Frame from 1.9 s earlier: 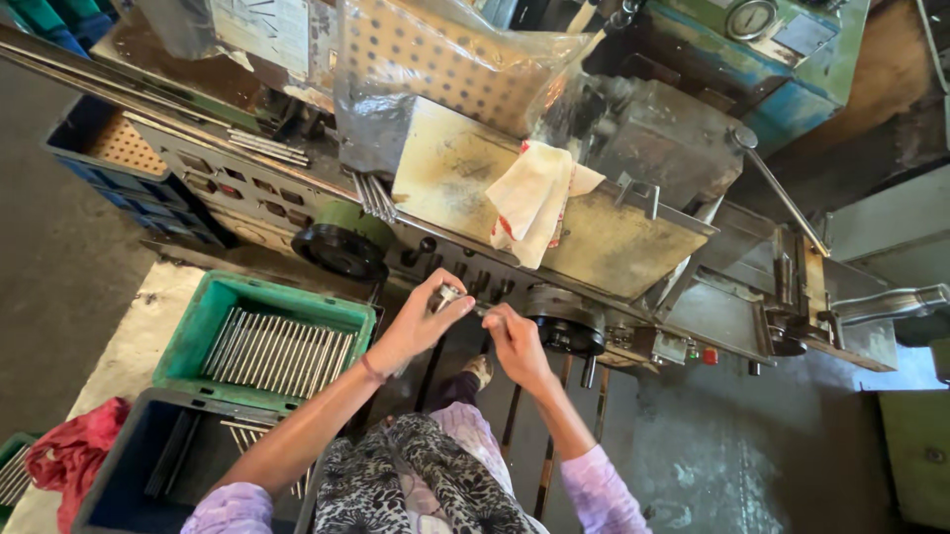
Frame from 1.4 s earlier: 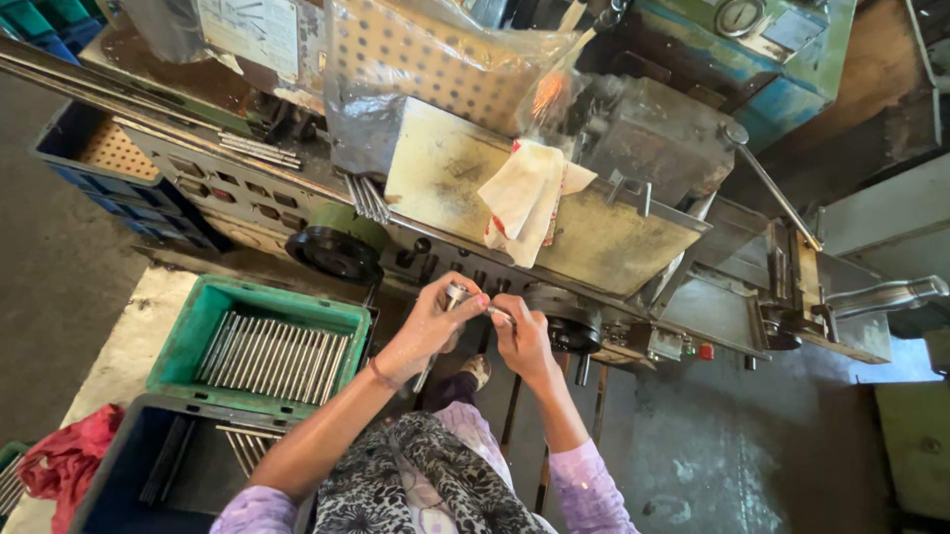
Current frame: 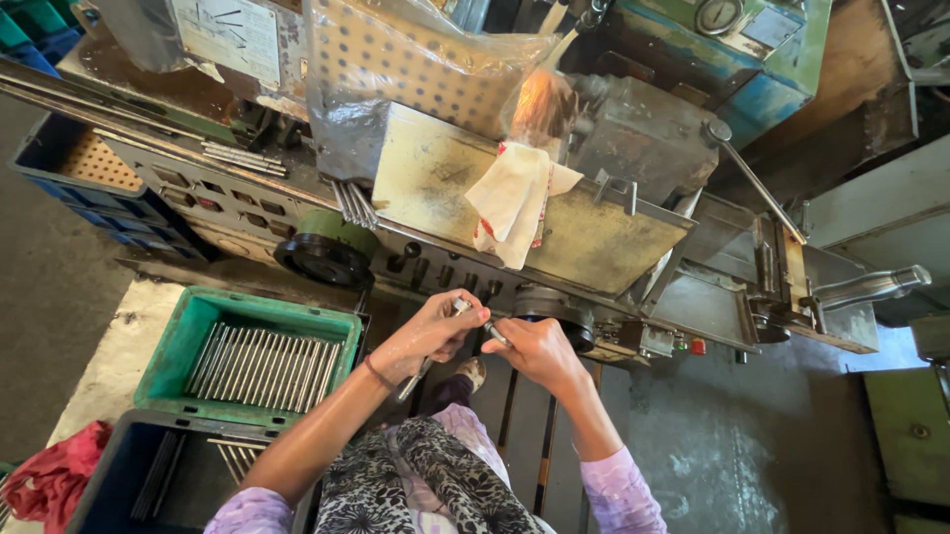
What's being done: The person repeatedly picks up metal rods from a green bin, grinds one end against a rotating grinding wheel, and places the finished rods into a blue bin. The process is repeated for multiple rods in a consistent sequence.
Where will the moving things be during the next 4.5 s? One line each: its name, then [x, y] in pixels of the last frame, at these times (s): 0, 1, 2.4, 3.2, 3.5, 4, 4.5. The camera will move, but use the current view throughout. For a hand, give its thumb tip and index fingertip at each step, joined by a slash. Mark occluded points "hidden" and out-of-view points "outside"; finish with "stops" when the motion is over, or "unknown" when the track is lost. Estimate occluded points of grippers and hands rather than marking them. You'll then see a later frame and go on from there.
steel rod: [429, 356] [454, 356] [555, 109] [541, 115] [545, 103] [552, 95] [555, 77]
steel rod: hidden hidden hidden hidden [542, 69] [545, 74] [563, 79]
ring-shaped metal driving clamp: [465, 307] [485, 303] hidden hidden hidden [538, 56] [535, 53]
long metal tailstock lever: [763, 190] [763, 190] [777, 175] [768, 179] stops
small metal tightening key: [497, 335] [521, 331] hidden hidden hidden hidden hidden
left hand: [484, 310]/[477, 319] [508, 308]/[498, 316] [554, 66]/[541, 68] [540, 76]/[530, 72] [544, 73]/[538, 64] [563, 70]/[550, 63] [565, 65]/[546, 57]
right hand: [482, 349]/[509, 338] [518, 356]/[526, 367] [814, 199]/[807, 220] [810, 202]/[802, 227] [810, 207]/[802, 228] [814, 201]/[808, 221] [816, 198]/[809, 218]

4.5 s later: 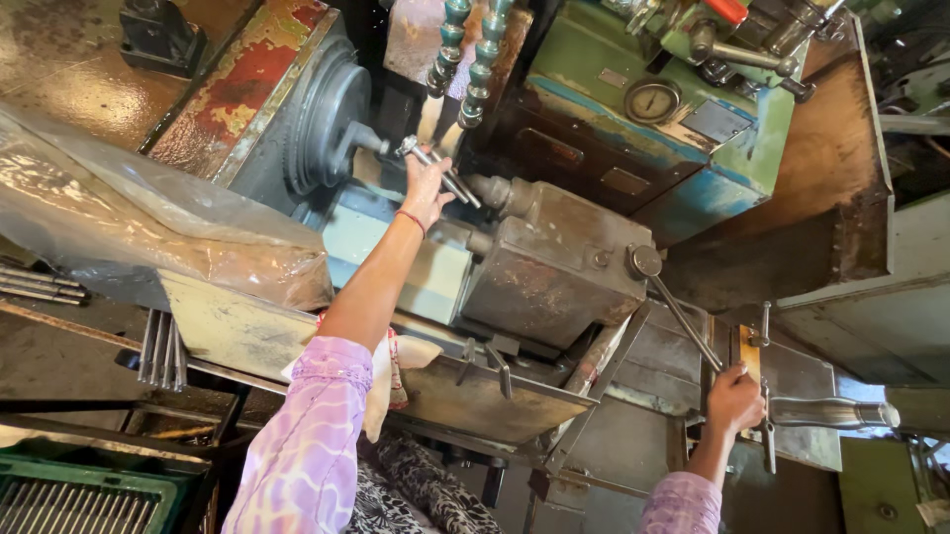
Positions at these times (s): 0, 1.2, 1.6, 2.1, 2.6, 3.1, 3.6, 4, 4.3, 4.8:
steel rod: [439, 174] [410, 163] [415, 159] [415, 159] hidden hidden hidden hidden hidden hidden
steel rod: [450, 177] [425, 163] [437, 157] [238, 412] outside outside outside outside outside outside
ring-shaped metal driving clamp: [410, 147] [372, 152] [368, 144] [368, 144] hidden hidden hidden hidden hidden hidden
ring-shaped metal driving clamp: hidden hidden [393, 115] [276, 364] [45, 530] outside outside outside outside [123, 524]
long metal tailstock lever: [687, 322] [683, 330] [686, 345] stops
small metal tightening key: hidden hidden hidden outside [147, 506] outside outside outside outside hidden
left hand: [449, 162]/[430, 147] [413, 148]/[396, 144] [437, 118]/[429, 124] [313, 365]/[305, 377] [80, 497]/[68, 530] [18, 530]/outside outside outside outside [131, 530]/[139, 524]
right hand: [744, 356]/[738, 372] [730, 376]/[726, 383] [647, 477]/[643, 491] [570, 500]/[554, 506] [146, 492]/[145, 506] [62, 519]/outside outside outside outside [183, 533]/[196, 515]

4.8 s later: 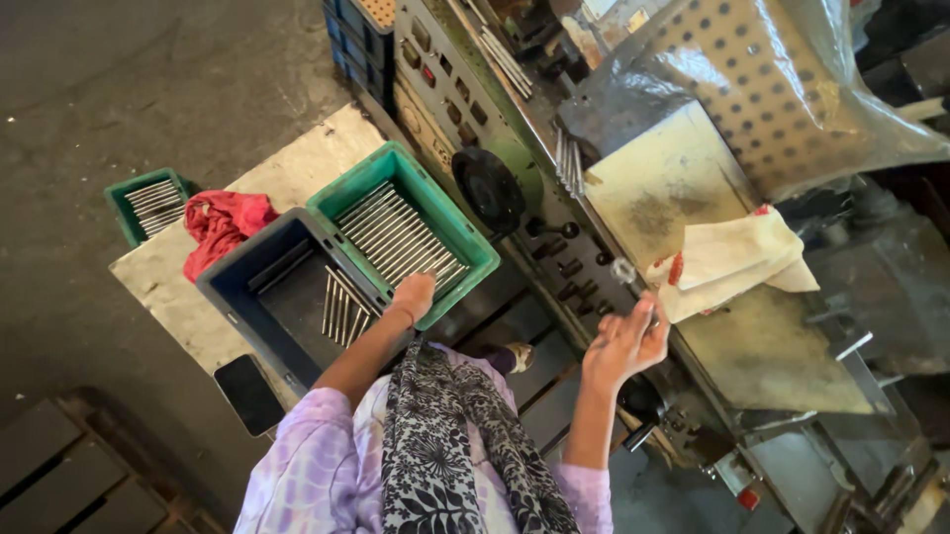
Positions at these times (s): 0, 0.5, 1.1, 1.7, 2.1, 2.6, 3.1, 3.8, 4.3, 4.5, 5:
steel rod: hidden hidden hidden [437, 241] [570, 324] [573, 358] [600, 345] [593, 384] [601, 386] [594, 381] [523, 293]
ring-shaped metal driving clamp: [625, 273] [598, 360] [595, 360] [586, 337] [601, 322] [580, 365] [614, 338] [650, 369] [641, 373] [644, 360] [555, 274]
small metal tightening key: hidden hidden [617, 406] [605, 375] [623, 366] [627, 373] [631, 381] [654, 425] [663, 435] [666, 417] [644, 380]
left hand: [427, 283]/[428, 283] [372, 318]/[350, 331] [389, 332]/[367, 325] [451, 248]/[448, 258] [592, 331]/[602, 311] [589, 388]/[601, 366] [638, 365]/[631, 355] [661, 392]/[649, 388] [667, 399]/[650, 394] [665, 384]/[648, 381] [572, 279]/[559, 278]
right hand: [648, 305]/[648, 300] [619, 385]/[617, 379] [611, 385]/[610, 376] [600, 361]/[599, 353] [618, 354]/[618, 342] [610, 367]/[581, 381] [632, 383]/[633, 375] [630, 438]/[607, 440] [649, 456]/[623, 449] [661, 435]/[644, 445] [634, 370]/[636, 393]

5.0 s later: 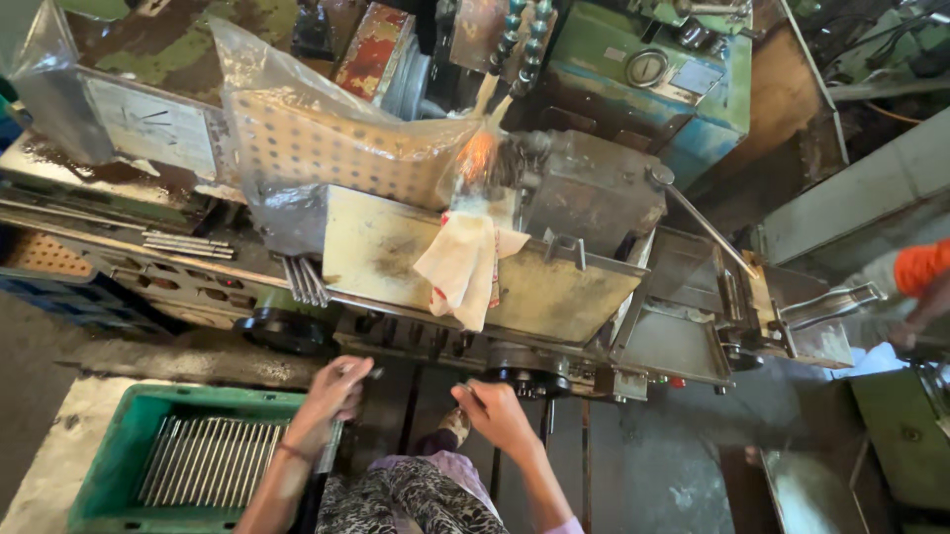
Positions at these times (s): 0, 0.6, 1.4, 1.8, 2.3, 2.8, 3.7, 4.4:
steel rod: [340, 408] [386, 387] [390, 426] [435, 369] [556, 280] [521, 168] [489, 167] [493, 145]
ring-shaped metal driving clamp: [353, 371] [395, 356] [407, 373] [464, 324] [580, 231] [504, 135] hidden hidden
small metal tightening key: [469, 390] [435, 368] [444, 385] [496, 356] [612, 265] [768, 224] hidden hidden
left hand: [367, 363]/[362, 369] [417, 353]/[411, 361] [428, 369]/[420, 380] [484, 322]/[477, 331] [607, 235]/[595, 243] [520, 131]/[517, 129] [484, 134]/[477, 132] [490, 133]/[472, 129]
right hand: [454, 391]/[474, 403] [440, 363]/[430, 371] [443, 388]/[446, 380] [481, 365]/[476, 383] [611, 267]/[596, 288] [754, 212]/[761, 226] [756, 234]/[754, 258] [763, 232]/[758, 256]

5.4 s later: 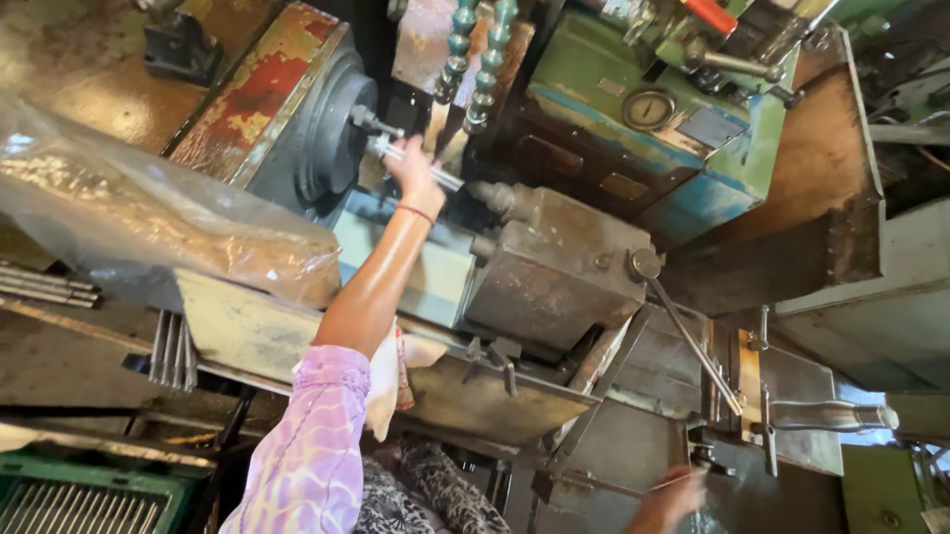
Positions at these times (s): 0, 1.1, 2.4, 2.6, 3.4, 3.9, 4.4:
steel rod: [416, 166] outside outside outside outside outside outside
ring-shaped metal driving clamp: [378, 147] [38, 532] outside outside outside outside outside
small metal tightening key: [675, 479] [137, 501] hidden hidden outside outside outside
left hand: [418, 131]/[406, 134] [74, 493]/[71, 531] outside outside outside outside outside
right hand: [688, 453]/[705, 458] [155, 497]/[151, 516] outside outside outside outside outside

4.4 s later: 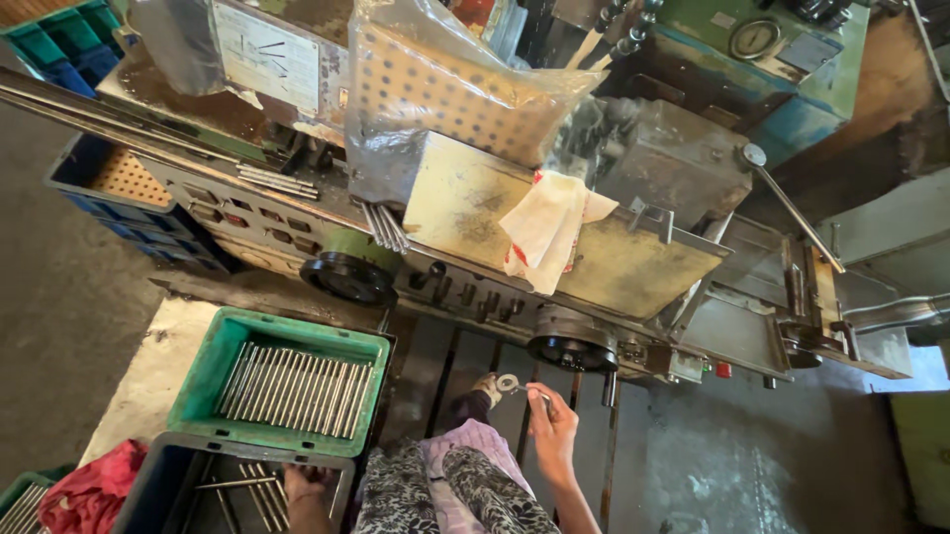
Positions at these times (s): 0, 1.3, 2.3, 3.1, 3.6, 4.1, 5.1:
steel rod: hidden [467, 350] [481, 356] [516, 364] [501, 359] [505, 389] [421, 287]
ring-shaped metal driving clamp: [508, 384] [478, 336] [489, 343] [528, 351] [509, 346] [519, 337] [560, 241]
small metal tightening key: [543, 398] hidden [523, 361] [577, 386] [551, 370] [563, 364] [658, 293]
left hand: [279, 428]/[305, 429] [489, 344]/[480, 323] [519, 348]/[507, 344] [561, 360]/[544, 361] [540, 348]/[529, 351] [549, 340]/[534, 346] [480, 291]/[468, 265]
right hand: [531, 391]/[527, 385] [518, 349]/[507, 342] [520, 364]/[518, 352] [576, 417]/[567, 419] [549, 386]/[548, 397] [562, 378]/[542, 391] [641, 282]/[646, 301]

